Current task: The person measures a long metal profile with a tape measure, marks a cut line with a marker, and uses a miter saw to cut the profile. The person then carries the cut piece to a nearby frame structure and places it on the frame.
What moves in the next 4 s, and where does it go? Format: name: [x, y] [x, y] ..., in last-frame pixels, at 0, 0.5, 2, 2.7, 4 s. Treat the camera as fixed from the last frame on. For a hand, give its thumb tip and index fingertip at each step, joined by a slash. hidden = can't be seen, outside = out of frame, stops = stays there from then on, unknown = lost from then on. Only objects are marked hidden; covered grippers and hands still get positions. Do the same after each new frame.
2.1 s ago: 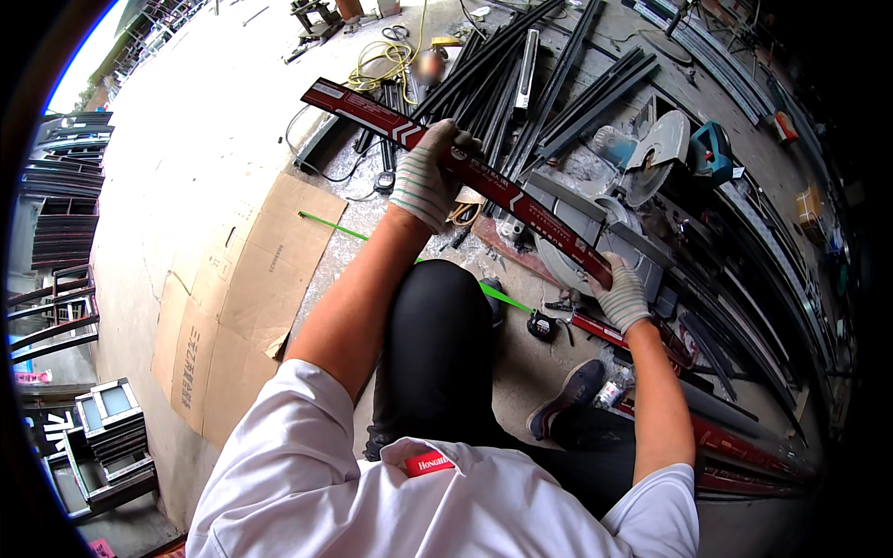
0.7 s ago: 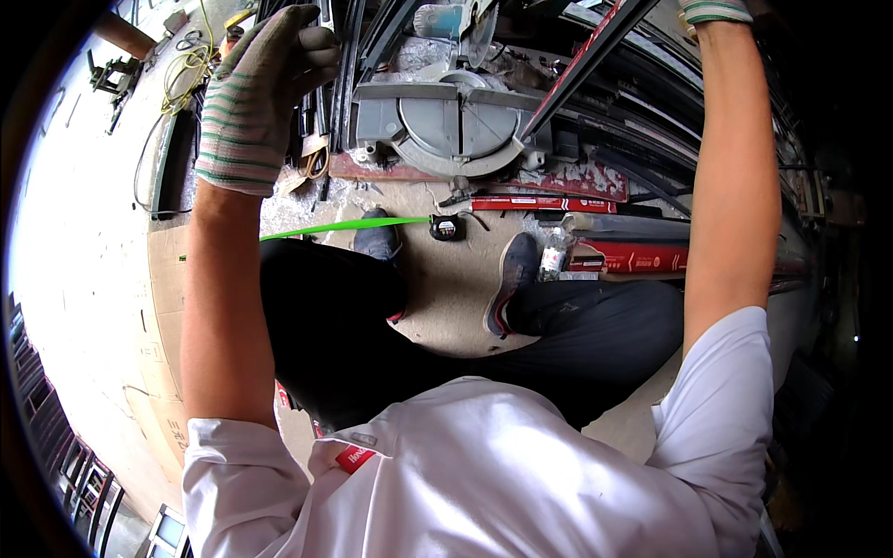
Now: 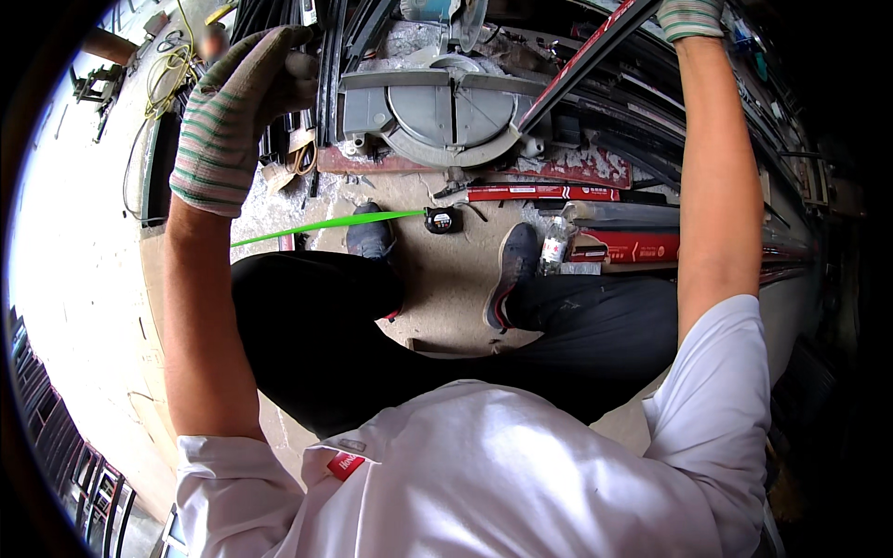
long black metal profile with red film: [614, 33] [634, 28] [695, 58] [644, 85] [582, 99]
left hand: [270, 43]/[300, 35] [308, 48]/[327, 48] [411, 148]/[383, 109] [364, 149]/[352, 113] [304, 103]/[305, 74]

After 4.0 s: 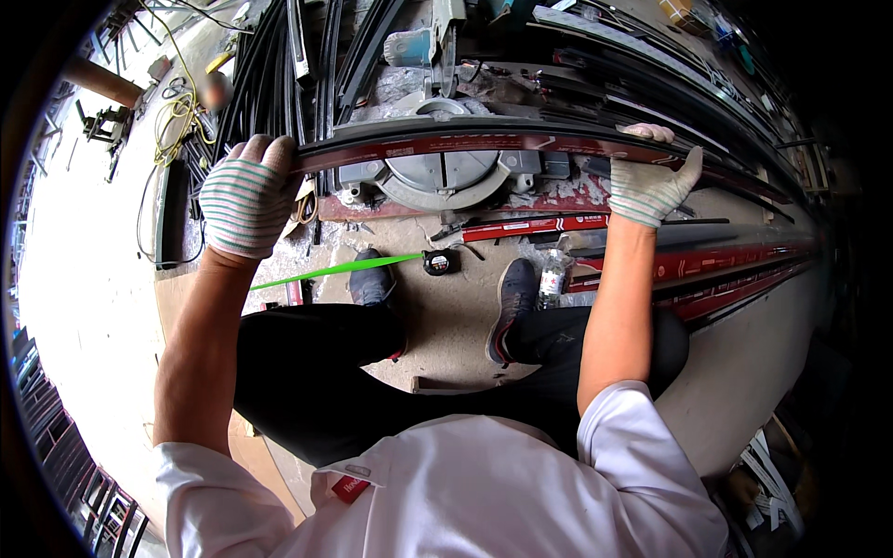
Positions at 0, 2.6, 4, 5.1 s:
long black metal profile with red film: [544, 141] [371, 108] [531, 83] [433, 178]
left hand: [294, 170]/[290, 144] [373, 148]/[371, 126] [332, 176]/[320, 156] [284, 203]/[278, 187]

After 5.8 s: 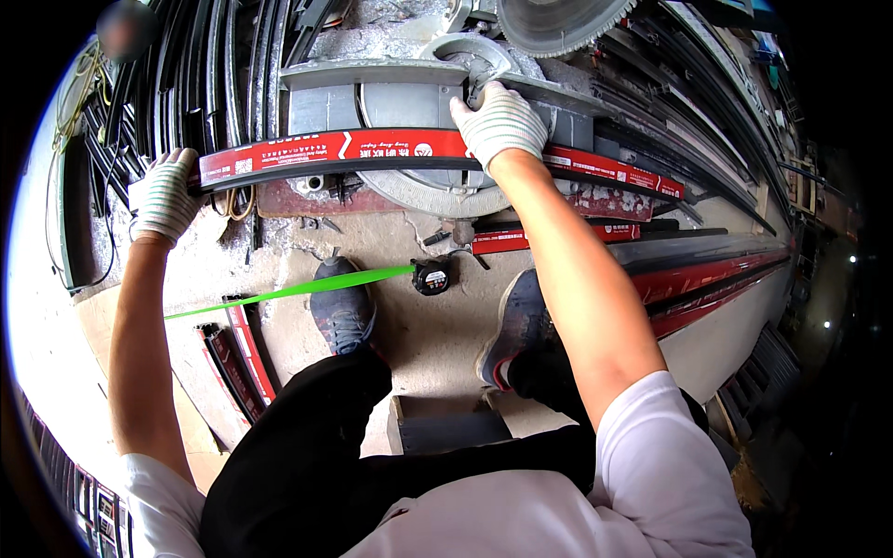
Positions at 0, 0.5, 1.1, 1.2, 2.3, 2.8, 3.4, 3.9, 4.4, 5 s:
long black metal profile with red film: [440, 148] [437, 148] [443, 152] [439, 150] [417, 145] stops
black tape measure with green blade: [431, 276] [431, 276] [431, 276] [431, 276] [435, 274] [460, 283] [506, 266] [516, 251] [499, 257] [455, 216]
left hand: [199, 188]/[195, 162] [203, 193]/[194, 164] [205, 191]/[196, 149] [206, 193]/[195, 147] [275, 268]/[268, 230] [324, 307]/[311, 279] [321, 309]/[322, 288] [303, 284]/[300, 283] [304, 275]/[304, 274] [351, 221]/[337, 211]
right hand: [459, 100]/[489, 102] [456, 103]/[469, 105] [621, 96]/[624, 98] [641, 73]/[643, 76] [421, 287]/[421, 245] [449, 288]/[442, 270] [489, 282]/[487, 262] [504, 265]/[488, 246] [487, 262]/[466, 248] [441, 217]/[437, 204]

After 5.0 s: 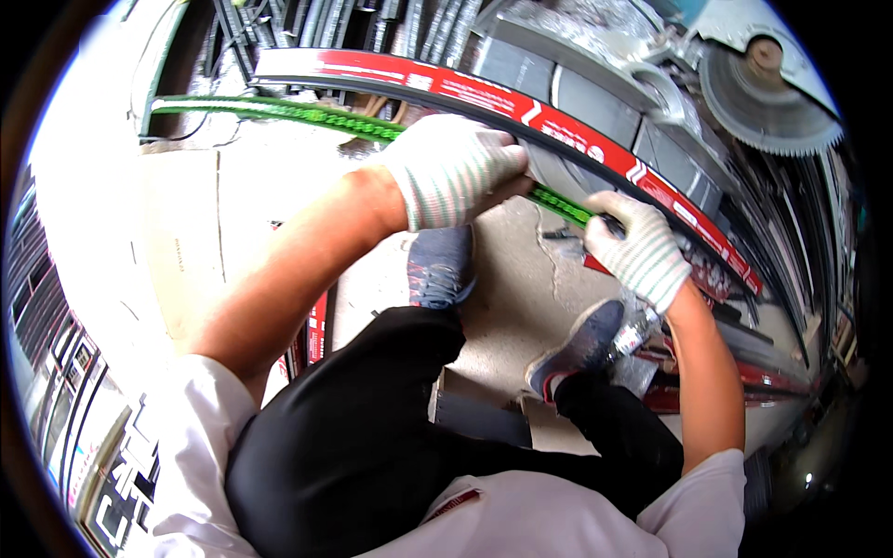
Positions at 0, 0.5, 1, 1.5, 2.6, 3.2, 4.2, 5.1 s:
black tape measure with green blade: [607, 227] [667, 197] [687, 203] [693, 207] [683, 204] [675, 202] [667, 197] [658, 190]
left hand: [520, 187]/[508, 171] [494, 131]/[494, 92] [478, 121]/[489, 77] [465, 119]/[481, 76] [449, 110]/[476, 71] [444, 110]/[472, 70] [440, 108]/[469, 70] [548, 172]/[597, 136]
right hand: [591, 222]/[587, 209] [656, 193]/[648, 184] [678, 203]/[671, 193] [682, 205]/[675, 198] [663, 196]/[665, 189] [657, 191]/[665, 180] [653, 181]/[658, 184] [650, 183]/[651, 176]

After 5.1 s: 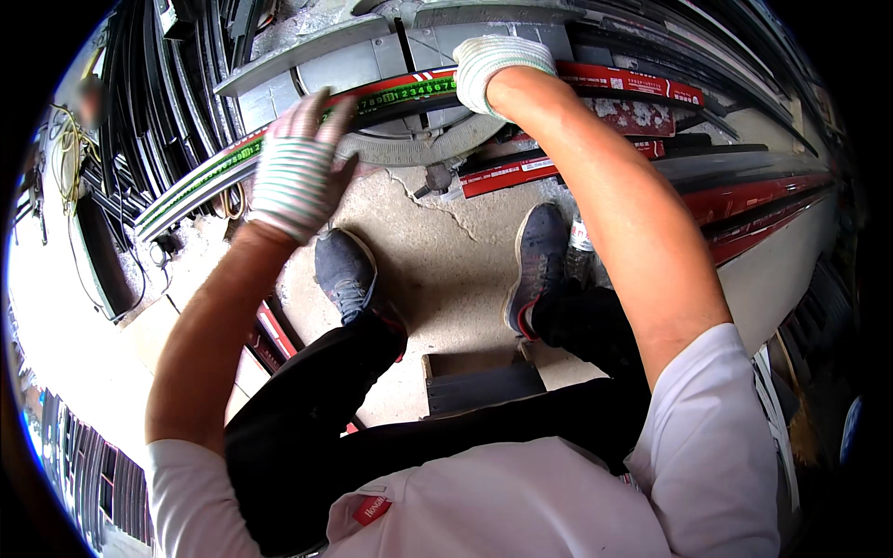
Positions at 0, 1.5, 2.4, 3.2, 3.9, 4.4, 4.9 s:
black tape measure with green blade: [474, 78] [495, 79] [477, 73] [493, 69] [505, 71] [501, 73] [493, 73]
white marker pen: [424, 190] hidden [477, 183] [511, 206] [528, 17] [474, 44] [466, 49]
left hand: [350, 153]/[353, 94] [465, 138]/[443, 74] [460, 133]/[439, 72] [466, 135]/[445, 74] [459, 140]/[448, 78] stops
right hand: [469, 77]/[473, 69] [528, 53]/[548, 46] [462, 173]/[471, 161] [505, 186]/[504, 201] [498, 27]/[504, 19] [459, 63]/[458, 59] [461, 70]/[453, 62]

